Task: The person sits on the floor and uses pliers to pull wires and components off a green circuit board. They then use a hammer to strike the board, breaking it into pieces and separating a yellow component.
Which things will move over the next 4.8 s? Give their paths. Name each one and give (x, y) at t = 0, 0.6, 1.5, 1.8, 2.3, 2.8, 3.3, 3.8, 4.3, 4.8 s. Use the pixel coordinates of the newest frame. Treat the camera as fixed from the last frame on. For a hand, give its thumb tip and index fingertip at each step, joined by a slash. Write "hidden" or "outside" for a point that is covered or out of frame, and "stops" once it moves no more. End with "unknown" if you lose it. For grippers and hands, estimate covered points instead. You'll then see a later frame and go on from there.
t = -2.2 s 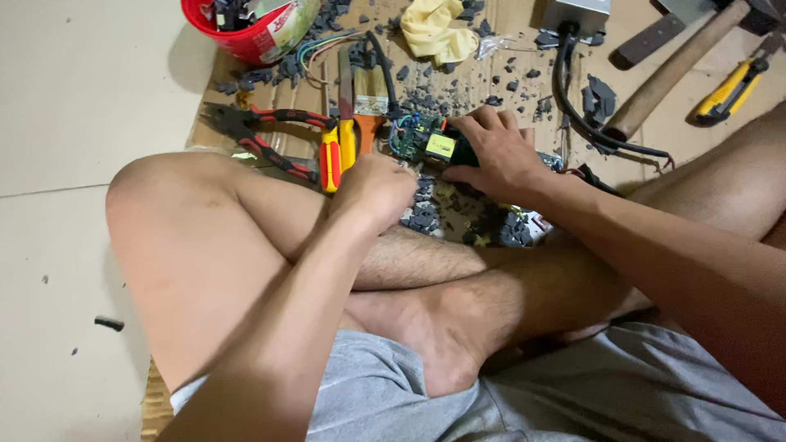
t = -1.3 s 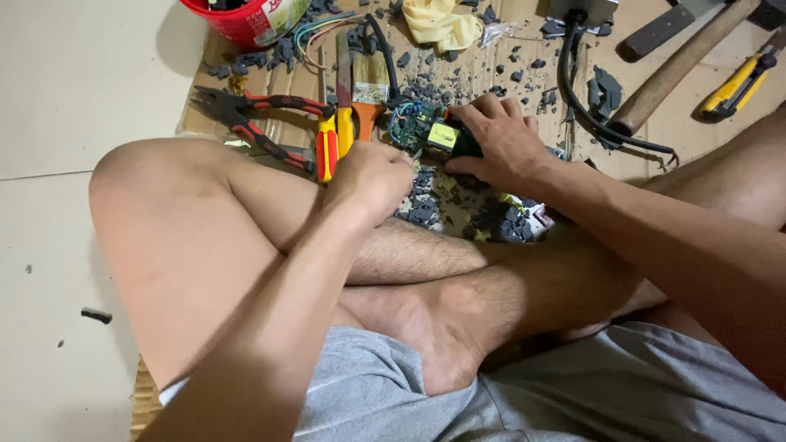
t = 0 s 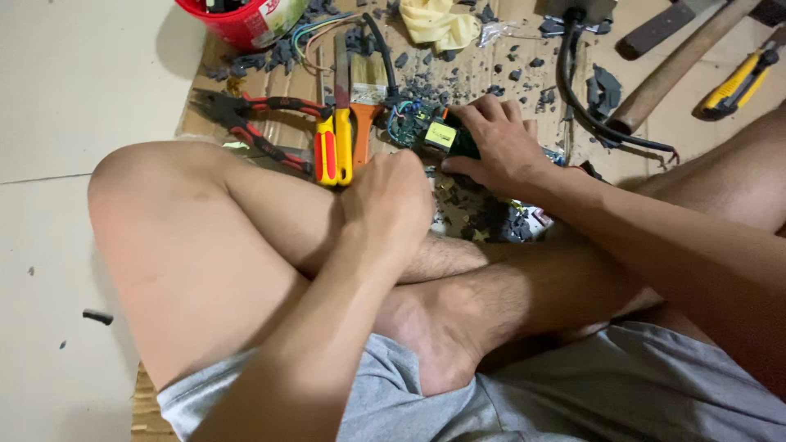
amber-handled screwdriver with taped shaft: hidden hidden (385, 120) (387, 145) (408, 131) (408, 135) (409, 139) (409, 142) (399, 150) (412, 162)
left hand: (412, 195)/(410, 197) (387, 168)/(395, 184) (384, 148)/(386, 151) (392, 153)/(392, 154) (398, 136)/(407, 133) (416, 124)/(413, 132) (424, 142)/(416, 141) (418, 146)/(415, 149) (404, 150)/(408, 156) (421, 169)/(415, 173)
right hand: (440, 171)/(452, 112) (442, 176)/(449, 117) (443, 169)/(444, 109) (443, 186)/(457, 105) (434, 185)/(474, 132) (436, 183)/(468, 137) stops

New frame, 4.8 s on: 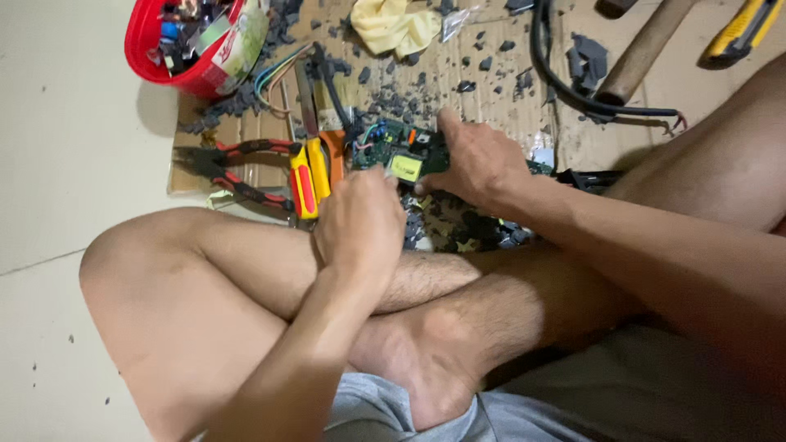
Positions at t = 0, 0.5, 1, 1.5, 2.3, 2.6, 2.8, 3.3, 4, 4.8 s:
green circuit board: (432, 157) (436, 155) (372, 127) (388, 128) (446, 136) (448, 130) (446, 134) (448, 140) stops
red and black pliers: (228, 166) (228, 166) (228, 166) (228, 166) (228, 166) (228, 166) (228, 166) (221, 132) (298, 111) (376, 143)
amber-handled screwdriver with taped shaft: (391, 180) (404, 143) hidden hidden (375, 190) stops
left hand: (395, 191)/(394, 192) (386, 156)/(386, 171) (429, 158)/(425, 162) (430, 166)/(424, 169) (325, 162)/(324, 166) (329, 181)/(288, 155) (284, 156)/(252, 162) (261, 150)/(246, 154) (260, 175)/(279, 189) (366, 214)/(361, 180)
right hand: (424, 194)/(446, 143) (423, 191)/(446, 143) (437, 169)/(451, 148) (440, 162)/(452, 149) (439, 155)/(466, 123) (446, 145)/(468, 120) (446, 142)/(464, 120) (455, 148)/(468, 128) (450, 146)/(471, 127) (458, 146)/(469, 122)

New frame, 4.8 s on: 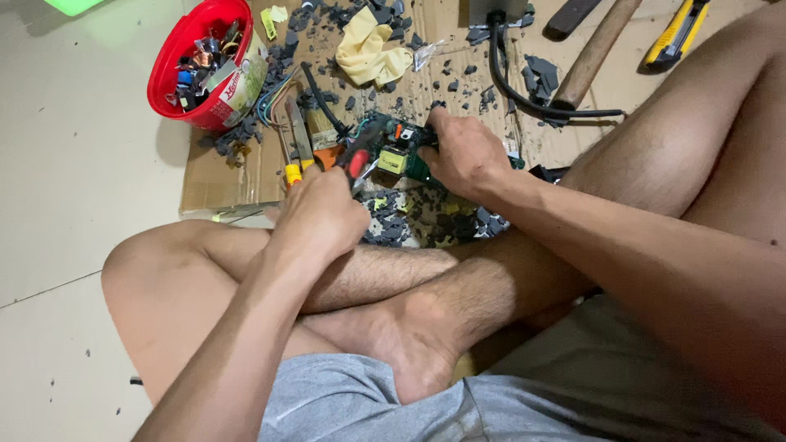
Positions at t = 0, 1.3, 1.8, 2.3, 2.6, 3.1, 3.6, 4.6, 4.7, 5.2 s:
green circuit board: (416, 152) (416, 154) (414, 150) (409, 146) (409, 147) (415, 148) (423, 172) stops
red and black pliers: (357, 158) (358, 164) (360, 167) (364, 173) (365, 168) (373, 156) (364, 153) (328, 178) (321, 176) (301, 179)
left hand: (348, 217)/(345, 191) (358, 191)/(356, 188) (366, 190)/(369, 196) (376, 191)/(393, 182) (377, 188)/(392, 184) (389, 170)/(400, 161) (381, 192)/(389, 190) (355, 188)/(360, 188) (351, 187)/(359, 183) (347, 187)/(354, 189)
right hand: (429, 156)/(438, 136) (423, 184)/(435, 143) (421, 184)/(431, 142) (416, 175)/(425, 136) (412, 144)/(427, 134) (418, 153)/(433, 143) (408, 101)/(410, 94) (393, 125)/(393, 128) (370, 131)/(375, 140) (255, 49)/(262, 66)

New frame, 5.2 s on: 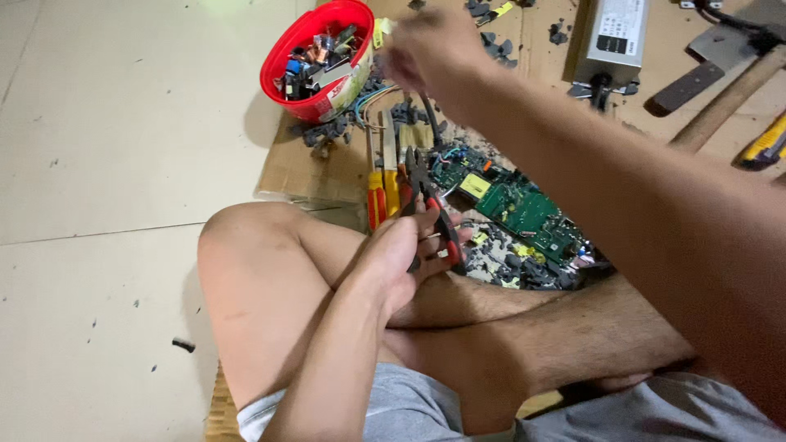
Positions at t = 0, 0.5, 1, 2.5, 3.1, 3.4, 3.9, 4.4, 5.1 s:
green circuit board: (510, 205) (510, 197) (504, 196) (503, 192) (503, 191) (501, 191) (502, 191) (509, 185) (511, 199)
red and black pliers: (424, 200) (442, 172) (440, 167) (448, 186) (441, 179) (437, 189) (431, 193) (361, 160) (344, 179)
amber-handled screwdriver with taped shaft: hidden (495, 206) (495, 206) (495, 206) (495, 206) (495, 206) (495, 206) (495, 206) (470, 218)
left hand: (440, 211)/(444, 214) (460, 208)/(456, 195) (439, 217)/(439, 216) (446, 236)/(423, 203) (432, 221)/(415, 197) (414, 231)/(405, 190) (417, 230)/(419, 209) (363, 202)/(365, 185) (436, 233)/(427, 222)
right hand: (400, 68)/(407, 86) (513, 206)/(530, 179) (512, 186)/(514, 170) (507, 195)/(517, 175) (511, 186)/(513, 172) (507, 190)/(513, 176) (510, 189)/(516, 175) (479, 200)/(510, 174) (498, 223)/(505, 178)

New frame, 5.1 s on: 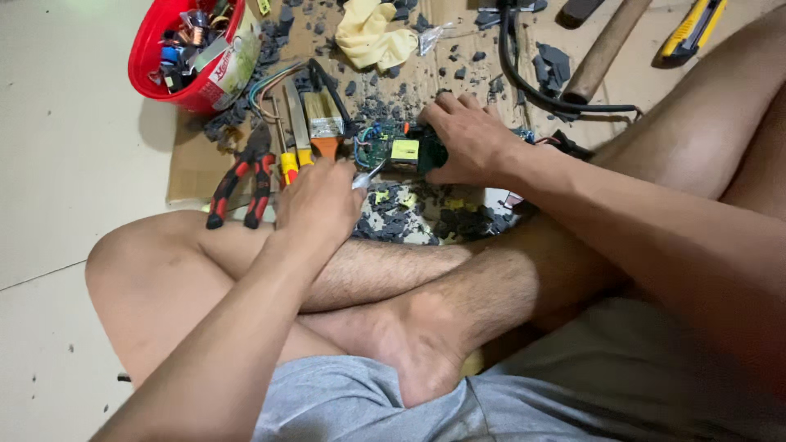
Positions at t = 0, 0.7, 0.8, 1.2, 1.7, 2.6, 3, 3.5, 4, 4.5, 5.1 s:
green circuit board: (431, 150) (426, 154) (426, 152) (425, 154) (373, 149) (425, 153) (423, 154) (503, 153) (423, 153) stops
amber-handled screwdriver with taped shaft: (360, 182) (374, 131) (379, 133) hidden hidden (366, 102) hidden hidden hidden hidden (387, 127)
left hand: (359, 203)/(350, 193) (380, 155)/(380, 153) (384, 155)/(383, 156) (388, 145)/(390, 155) (436, 136)/(433, 140) (368, 143)/(364, 149) (380, 156)/(377, 155) (406, 130)/(388, 146) (388, 128)/(384, 138) (365, 119)/(364, 123) (368, 169)/(376, 166)
right hand: (427, 179)/(425, 128) (414, 181)/(419, 134) (414, 185)/(419, 135) (411, 186)/(417, 137) (415, 171)/(426, 143) (401, 179)/(418, 135) (409, 184)/(418, 138) (402, 173)/(414, 107) (404, 187)/(418, 131) (404, 186)/(416, 134) (404, 175)/(419, 135)

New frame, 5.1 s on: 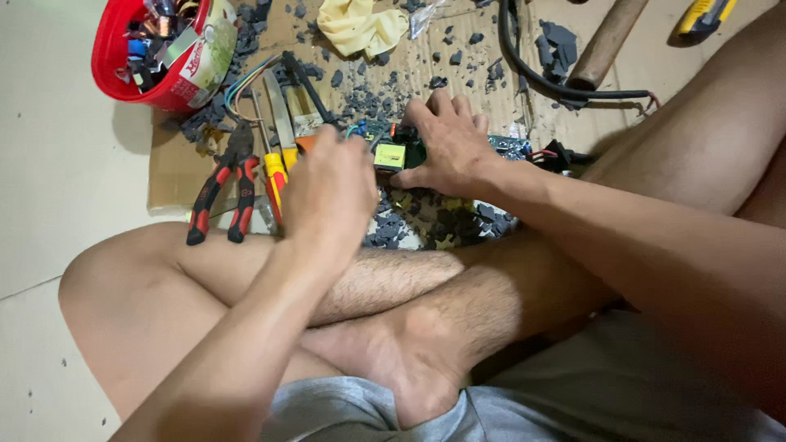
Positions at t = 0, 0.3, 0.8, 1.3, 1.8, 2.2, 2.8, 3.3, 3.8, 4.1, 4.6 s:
green circuit board: (416, 152) (416, 153) (418, 152) (417, 151) (418, 153) (419, 153) (414, 153) (414, 154) (417, 160) (425, 161) (425, 167)
amber-handled screwdriver with taped shaft: (371, 146) hidden hidden hidden hidden (333, 129) (320, 102) (313, 132) (334, 155) (344, 170) (340, 157)
left hand: (357, 178)/(366, 173) (365, 160)/(363, 153) (368, 166)/(367, 150) (358, 192)/(365, 190) (335, 146)/(335, 147) (330, 135)/(317, 139) (337, 109)/(324, 113) (322, 136)/(314, 129) (334, 164)/(339, 149) (342, 180)/(349, 173) (331, 156)/(344, 161)
right hand: (398, 177)/(412, 134) (397, 183)/(410, 134) (401, 189)/(414, 136) (399, 188)/(414, 133) (403, 183)/(411, 135) (399, 190)/(408, 133) (397, 189)/(406, 136) (399, 193)/(410, 137) (401, 203)/(401, 146) (428, 180)/(434, 128) (428, 192)/(439, 138)

